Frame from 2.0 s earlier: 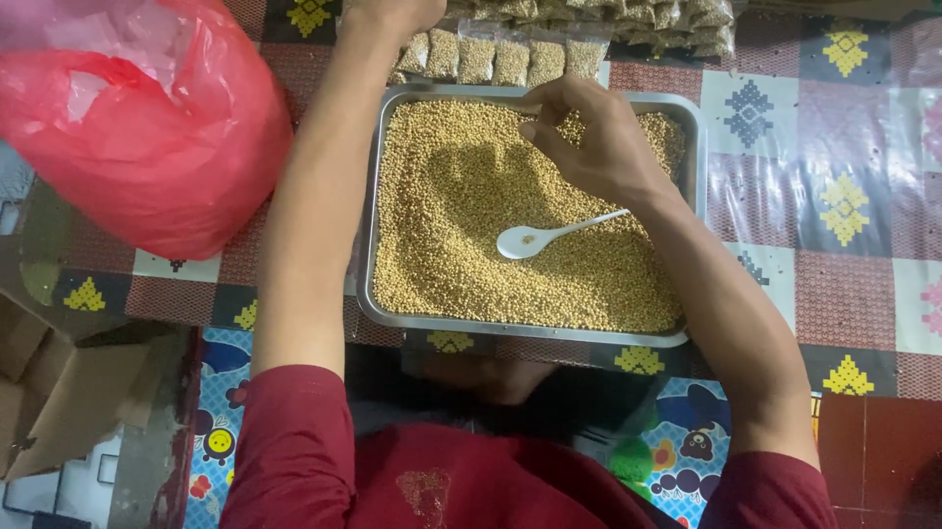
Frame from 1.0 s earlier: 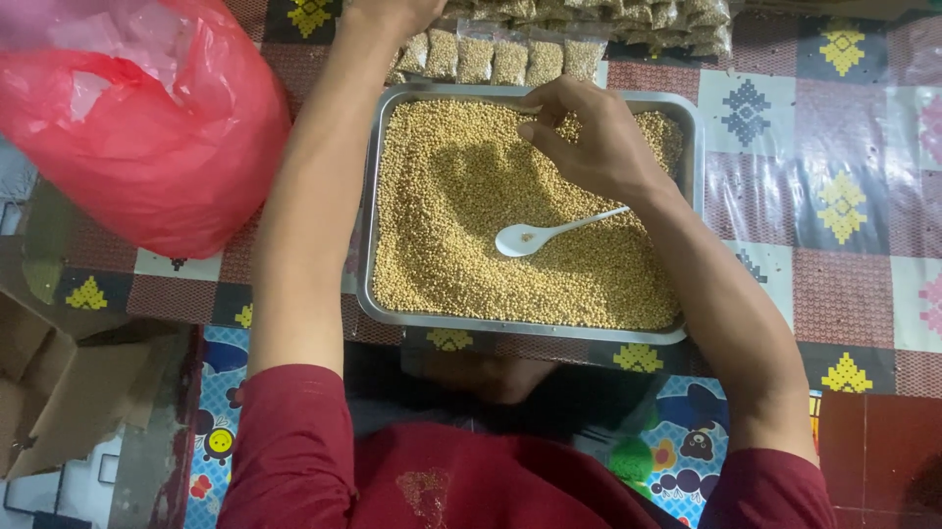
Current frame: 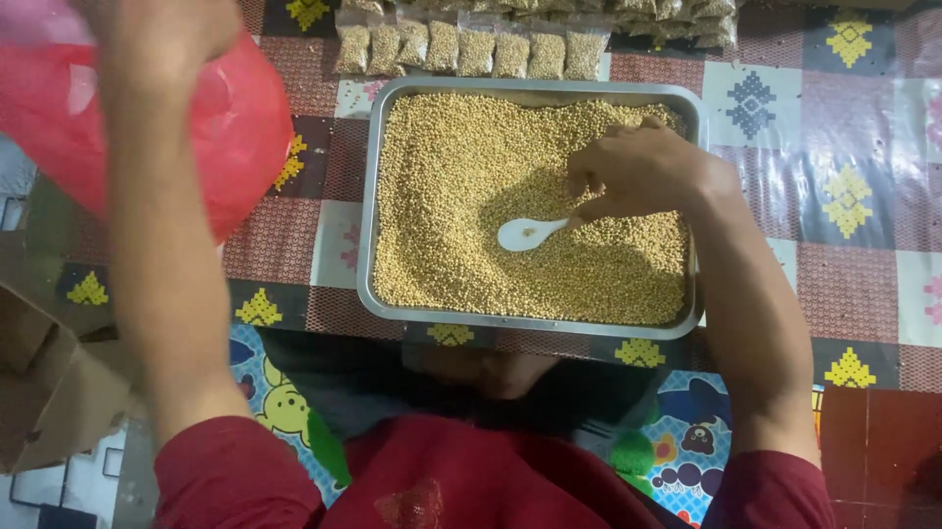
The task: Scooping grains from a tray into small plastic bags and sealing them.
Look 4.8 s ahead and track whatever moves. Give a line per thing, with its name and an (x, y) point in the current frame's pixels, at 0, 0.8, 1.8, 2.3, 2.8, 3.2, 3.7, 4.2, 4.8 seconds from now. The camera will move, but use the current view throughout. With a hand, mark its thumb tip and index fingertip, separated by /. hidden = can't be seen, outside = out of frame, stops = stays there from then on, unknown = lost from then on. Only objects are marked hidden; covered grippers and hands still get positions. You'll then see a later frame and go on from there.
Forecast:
white plastic spoon: (545, 229) (551, 219) (633, 137) (654, 105) (638, 115) (593, 171) (591, 165) (609, 115) (555, 139)
small clear zip bag: hidden hidden (478, 50) (499, 100) (503, 102) (505, 105) (502, 114) (512, 132) (525, 152)
left hand: (124, 51)/(95, 43) (146, 81)/(147, 76) (488, 82)/(490, 68) (525, 110)/(493, 102) (529, 132)/(505, 81) (531, 136)/(521, 72) (533, 148)/(531, 85) (547, 163)/(543, 103) (561, 173)/(552, 117)
right hand: (581, 215)/(578, 191) (581, 214)/(575, 206) (677, 115)/(680, 135) (689, 78)/(697, 89) (671, 101)/(667, 106) (615, 173)/(595, 168) (638, 159)/(623, 143) (650, 111)/(648, 93) (574, 126)/(578, 120)

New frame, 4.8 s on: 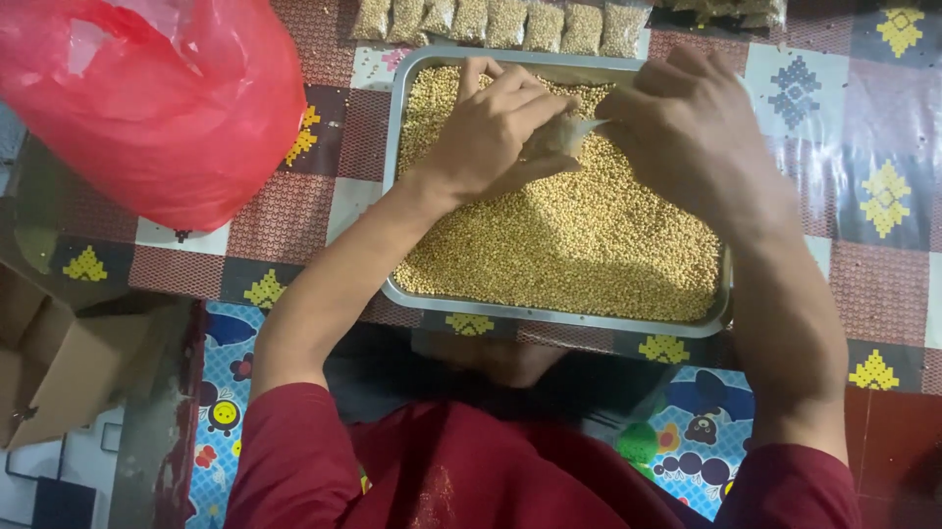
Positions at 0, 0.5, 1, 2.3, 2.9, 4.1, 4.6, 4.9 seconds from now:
white plastic spoon: (586, 126) (567, 107) (643, 67) (607, 145) (639, 91) (642, 78) (594, 182) (592, 181)
small clear zip bag: (548, 138) (542, 113) (539, 96) (535, 96) (545, 114) (525, 78) (535, 99) (555, 113)
left hand: (586, 163)/(578, 101) (567, 132)/(574, 64) (565, 108)/(566, 75) (560, 125)/(561, 74) (575, 138)/(567, 82) (531, 69)/(549, 37) (525, 65)/(557, 58) (543, 86)/(581, 71)
right hand: (601, 111)/(606, 105) (585, 102)/(593, 100) (696, 31)/(702, 54) (653, 137)/(646, 119) (685, 89)/(689, 67) (675, 45)/(690, 64) (615, 180)/(622, 168) (589, 122)/(598, 95)

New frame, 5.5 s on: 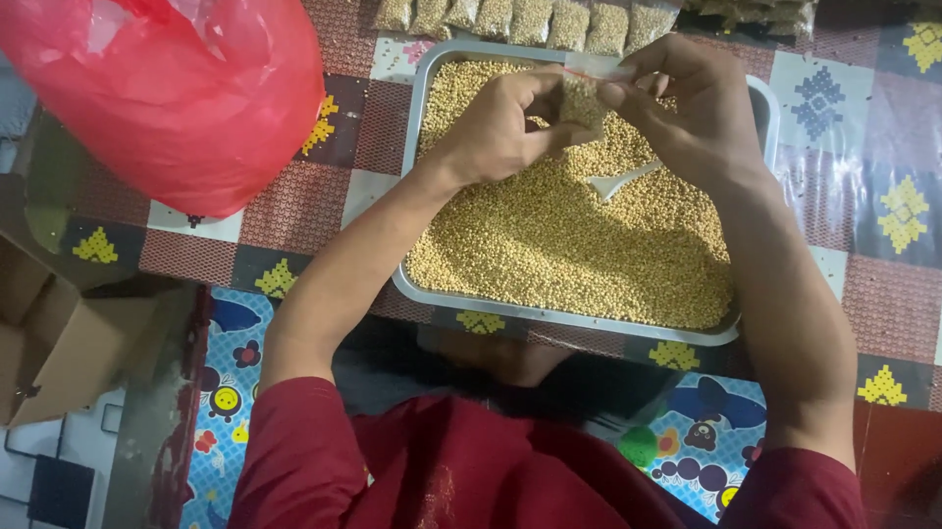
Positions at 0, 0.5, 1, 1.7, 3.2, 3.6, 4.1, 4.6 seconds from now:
small clear zip bag: (583, 100) (576, 97) (572, 91) (564, 98) (577, 109) (573, 118) (580, 109) (615, 64)
left hand: (592, 140)/(593, 109) (589, 120)/(593, 108) (583, 113)/(590, 90) (580, 117)/(577, 99) (575, 107)/(578, 108) (579, 116)/(579, 114) (575, 105)/(581, 99) (546, 58)/(556, 32)
right hand: (607, 95)/(622, 89) (592, 104)/(611, 75) (597, 98)/(616, 68) (575, 119)/(586, 92) (596, 106)/(610, 100) (596, 114)/(606, 101) (603, 103)/(618, 95) (646, 56)/(662, 50)

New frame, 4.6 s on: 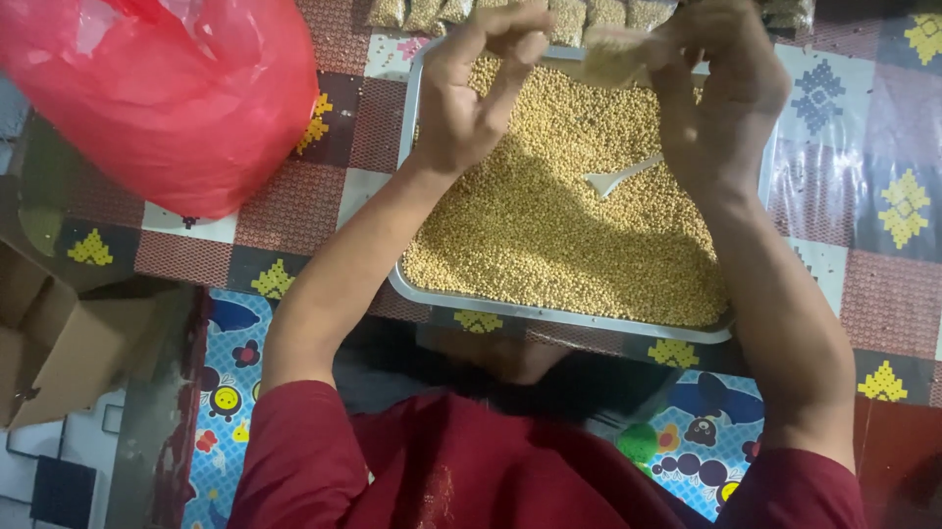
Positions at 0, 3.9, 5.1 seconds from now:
small clear zip bag: (617, 57) (693, 42) (693, 42)
small clear zip bag: hidden outside (579, 103)
left hand: (545, 51)/(555, 24) outside (590, 114)/(610, 61)
right hand: (648, 49)/(665, 43) (688, 165)/(664, 151) (660, 155)/(640, 153)

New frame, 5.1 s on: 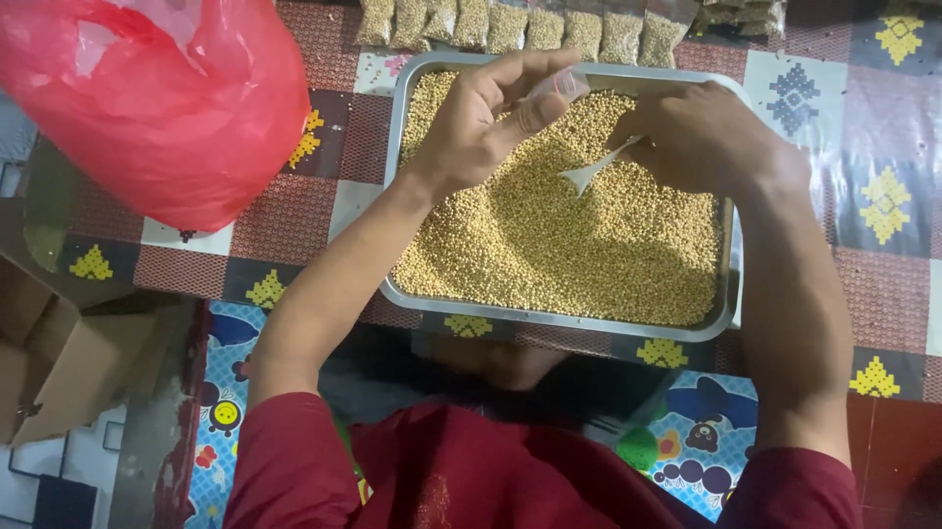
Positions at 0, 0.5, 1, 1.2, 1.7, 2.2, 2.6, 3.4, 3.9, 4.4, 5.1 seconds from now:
white plastic spoon: (593, 169) (587, 171) (617, 140) (635, 121) (624, 112) (613, 121) (640, 100) (578, 205) stops
small clear zip bag: (551, 97) (533, 75) (529, 108) (530, 120) (534, 138) (532, 143) (541, 138) (547, 127) (548, 130) (557, 101) (554, 123)
left hand: (561, 107)/(579, 56) (548, 96)/(549, 40) (552, 126)/(551, 87) (555, 140)/(555, 92) (570, 157)/(566, 120) (564, 155)/(562, 123) (564, 148)/(559, 114) (566, 146)/(562, 111) (570, 147)/(567, 97) (560, 138)/(551, 77) (554, 125)/(558, 124)
right hand: (639, 148)/(621, 147) (624, 157)/(608, 148) (674, 123)/(659, 110) (695, 105)/(691, 88) (675, 98)/(675, 87) (663, 85)/(649, 86) (688, 54)/(686, 77) (576, 171)/(572, 133) (566, 170)/(555, 132) (593, 104)/(601, 76) (576, 119)/(585, 106)

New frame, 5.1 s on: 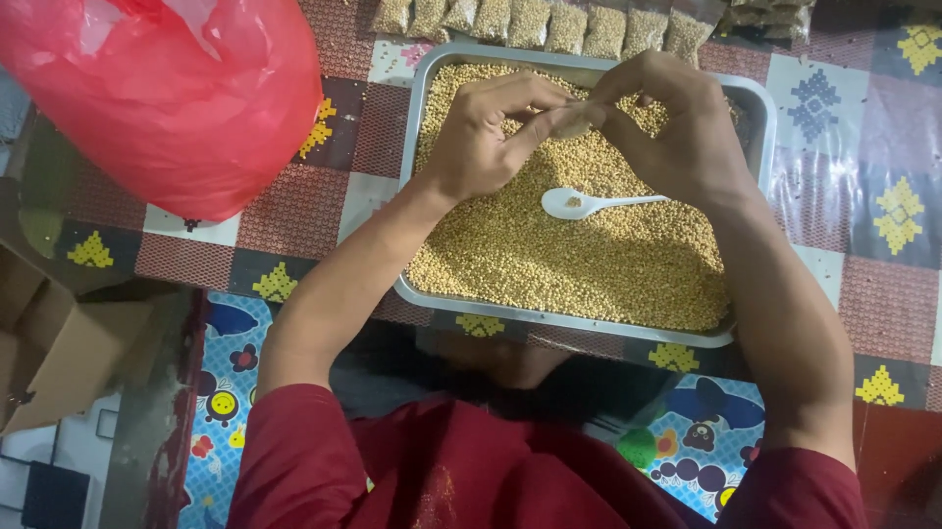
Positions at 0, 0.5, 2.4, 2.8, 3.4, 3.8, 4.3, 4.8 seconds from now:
white plastic spoon: (593, 203) (593, 203) (593, 203) (579, 205) (561, 172) (554, 164) (552, 161) (552, 152)
right hand: (595, 118)/(607, 104) (588, 131)/(595, 121) (570, 127)/(582, 140) (594, 210)/(618, 203) (594, 173)/(602, 169) (592, 162)/(596, 161) (587, 161)/(593, 161) (584, 154)/(588, 148)

